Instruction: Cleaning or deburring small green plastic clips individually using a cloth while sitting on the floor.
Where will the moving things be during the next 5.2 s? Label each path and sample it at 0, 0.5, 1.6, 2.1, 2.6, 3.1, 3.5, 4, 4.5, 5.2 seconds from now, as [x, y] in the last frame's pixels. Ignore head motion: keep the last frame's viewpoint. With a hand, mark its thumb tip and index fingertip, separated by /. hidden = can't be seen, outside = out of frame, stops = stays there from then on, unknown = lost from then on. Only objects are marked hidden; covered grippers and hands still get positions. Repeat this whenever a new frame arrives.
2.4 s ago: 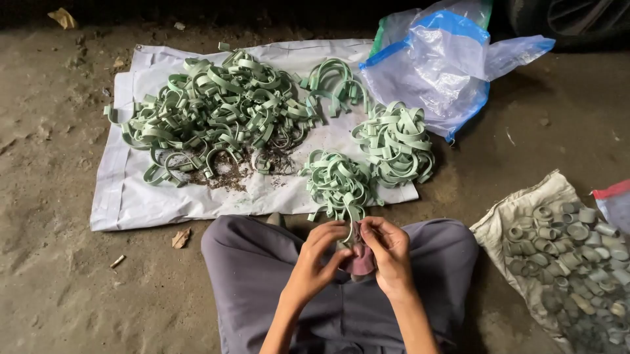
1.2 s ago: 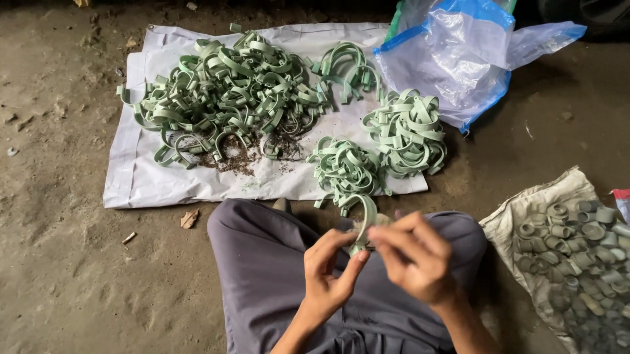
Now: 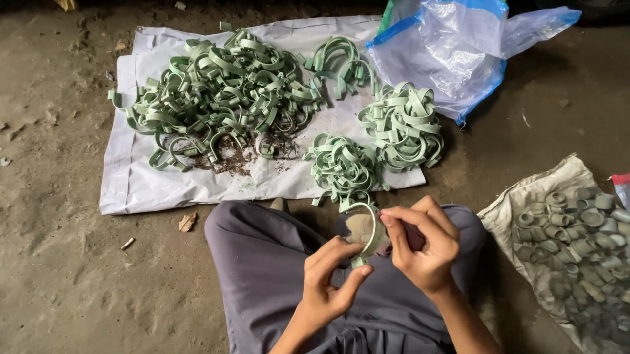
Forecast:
green U-shaped plastic clip: [375, 231] [362, 225] [371, 229] [371, 233] [372, 231] [364, 226] [375, 236] [371, 239] [363, 239] [366, 264]
maroon and beige cloth rag: [379, 234] [387, 247] [391, 249] [390, 241] [391, 234] [382, 238] [399, 259] [400, 265] [390, 258] [383, 278]
left hand: [370, 265]/[365, 249] [369, 255]/[370, 245] [374, 256]/[367, 240] [373, 257]/[371, 248] [366, 258]/[365, 259] [351, 252]/[358, 255] [346, 262]/[363, 266] [369, 262]/[368, 260] [352, 259]/[359, 264] [349, 269]/[351, 267]
right hand: [389, 214]/[386, 210] [376, 236]/[372, 228] [385, 239]/[379, 234] [384, 253]/[380, 247] [383, 241]/[381, 238] [369, 259]/[367, 255] [389, 251]/[386, 251] [379, 252]/[378, 252] [373, 254]/[367, 251] [398, 266]/[395, 268]

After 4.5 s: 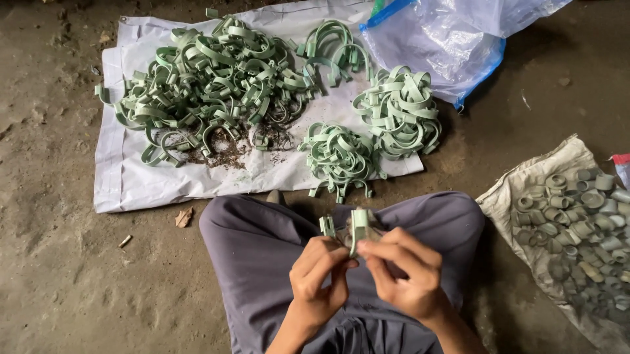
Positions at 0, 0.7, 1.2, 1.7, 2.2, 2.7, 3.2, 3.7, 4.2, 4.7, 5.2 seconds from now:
green U-shaped plastic clip: [355, 232] [359, 258] [335, 257] [336, 257] [348, 270] [343, 252] [340, 248] [345, 234] [338, 231] [350, 240] [354, 234]
maroon and beige cloth rag: [384, 251] [376, 273] [364, 265] [370, 267] [367, 208] [373, 203] [367, 234] [369, 232] [375, 238] [372, 217] [382, 210]
left hand: [345, 253]/[352, 258] [342, 264]/[344, 262] [341, 266]/[301, 238] [313, 233]/[320, 221] [339, 234]/[347, 245] [339, 231]/[344, 240] [339, 230]/[338, 246] [318, 234]/[323, 215] [326, 256]/[335, 259] [341, 272]/[350, 268] [350, 260]/[355, 257]
right hand: [366, 247]/[360, 245] [391, 259]/[389, 261] [383, 241]/[382, 243] [399, 256]/[400, 254] [350, 234]/[349, 227] [351, 220]/[341, 215] [353, 226]/[354, 223] [351, 219]/[352, 220] [359, 224]/[358, 226] [363, 237]/[353, 231] [378, 218]/[362, 211]

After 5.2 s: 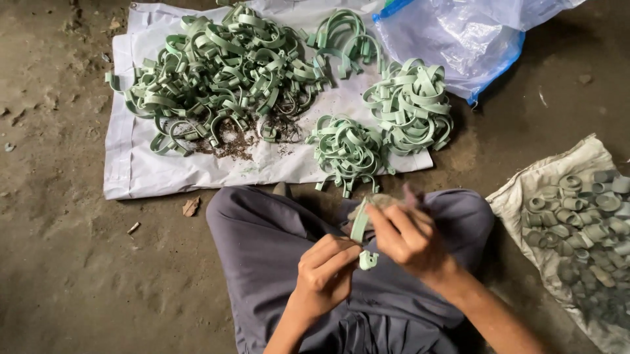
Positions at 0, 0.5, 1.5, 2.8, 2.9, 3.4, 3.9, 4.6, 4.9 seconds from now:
green U-shaped plastic clip: [359, 228] [359, 230] [363, 217] [371, 197] stops
maroon and beige cloth rag: [389, 205] [367, 209] [388, 225] [383, 228] [384, 229] [384, 230] [384, 236] [369, 220] [379, 234]
left hand: [354, 254]/[360, 252] [344, 258]/[356, 258] [362, 260]/[362, 240] [354, 238]/[354, 226] [351, 234]/[352, 228] [353, 236]/[353, 229] [347, 234]/[354, 226] [338, 236]/[344, 228] [341, 237]/[338, 225]
right hand: [384, 213]/[369, 206] [391, 195]/[375, 194] [376, 206]/[380, 205] [370, 212]/[372, 205] [366, 219]/[362, 217] [369, 218]/[367, 214] [359, 226]/[362, 220] [357, 232]/[353, 229] [399, 221]/[398, 214]

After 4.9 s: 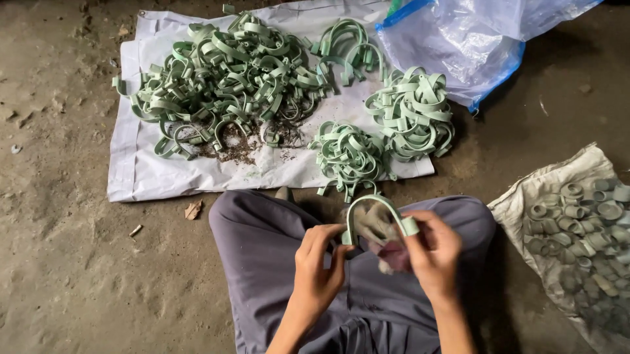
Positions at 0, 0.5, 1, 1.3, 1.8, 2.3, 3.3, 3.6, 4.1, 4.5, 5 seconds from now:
green U-shaped plastic clip: [372, 200] [384, 209] [389, 210] [382, 213] [368, 229] [353, 213] [382, 246] [398, 261] [376, 223] [367, 235] [339, 242]
maroon and beige cloth rag: [384, 239] [386, 251] [387, 257] [381, 263] [380, 262] [383, 252] [391, 266] [400, 276] [393, 272] [386, 262] [394, 230]
left hand: [346, 240]/[344, 229] [370, 251]/[364, 236] [373, 254]/[364, 234] [373, 300]/[353, 217] [335, 251]/[327, 234] [349, 245]/[353, 236] [372, 278]/[370, 275] [379, 272]/[374, 281] [370, 253]/[376, 236] [365, 249]/[358, 243] [366, 256]/[364, 241]
right hand: [404, 226]/[403, 219] [387, 248]/[390, 231] [375, 249]/[383, 235] [382, 234]/[380, 229] [371, 252]/[367, 244] [379, 251]/[380, 250] [398, 246]/[402, 252] [410, 256]/[420, 253] [384, 252]/[394, 254] [401, 254]/[400, 251] [395, 236]/[392, 225]

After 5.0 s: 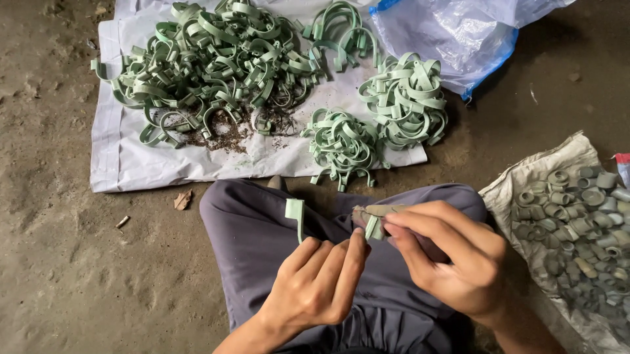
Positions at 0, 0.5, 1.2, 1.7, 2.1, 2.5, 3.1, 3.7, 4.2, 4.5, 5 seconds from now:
green U-shaped plastic clip: [335, 231] [331, 227] [327, 221] [322, 219] [321, 218] [322, 219] [311, 233] [318, 245] [322, 241] [322, 218] [345, 226]
maroon and beige cloth rag: [392, 218] [378, 209] [389, 215] [384, 213] [374, 195] [381, 218] [389, 208] [412, 220] [371, 218] [386, 228] [373, 216]
left hand: [362, 245]/[360, 230] [350, 237]/[353, 221] [357, 227]/[352, 210] [361, 227]/[349, 211] [355, 227]/[348, 208] [352, 229]/[351, 214] [349, 237]/[340, 226] [358, 247]/[346, 240] [361, 258]/[356, 228] [337, 236]/[334, 227] [335, 229]/[331, 245]
right hand: [393, 225]/[390, 214] [387, 221]/[379, 208] [372, 200]/[374, 201] [391, 204]/[388, 196] [382, 207]/[371, 222] [389, 206]/[374, 210] [388, 233]/[377, 224] [418, 238]/[414, 240] [389, 230]/[382, 221] [403, 250]/[401, 243] [360, 244]/[353, 232]

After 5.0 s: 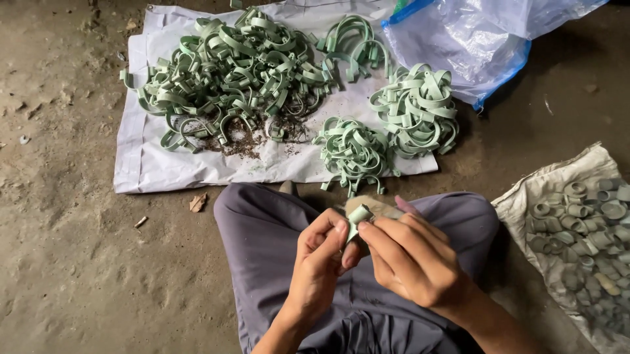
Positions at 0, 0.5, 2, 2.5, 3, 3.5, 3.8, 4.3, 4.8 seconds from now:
green U-shaped plastic clip: [355, 222] [358, 225] [358, 225] [355, 228] [331, 208] [338, 230] [333, 234] [336, 212] [328, 221]
maroon and beige cloth rag: [382, 210] [406, 214] [394, 213] [407, 221] [374, 228] [364, 243] [364, 240] [357, 241] [383, 222]
left hand: [345, 224]/[341, 240] [362, 250]/[367, 218] [347, 244]/[359, 252] [339, 250]/[353, 255] [321, 228]/[335, 227] [324, 235]/[331, 240] [326, 235]/[324, 221] [329, 233]/[341, 213] [334, 237]/[339, 223]
right hand: [369, 236]/[363, 225] [406, 204]/[404, 200] [399, 206]/[391, 200] [406, 213]/[404, 211] [382, 229]/[373, 227] [365, 219]/[362, 217] [366, 215]/[365, 214] [358, 218]/[356, 218] [370, 214]/[368, 209]

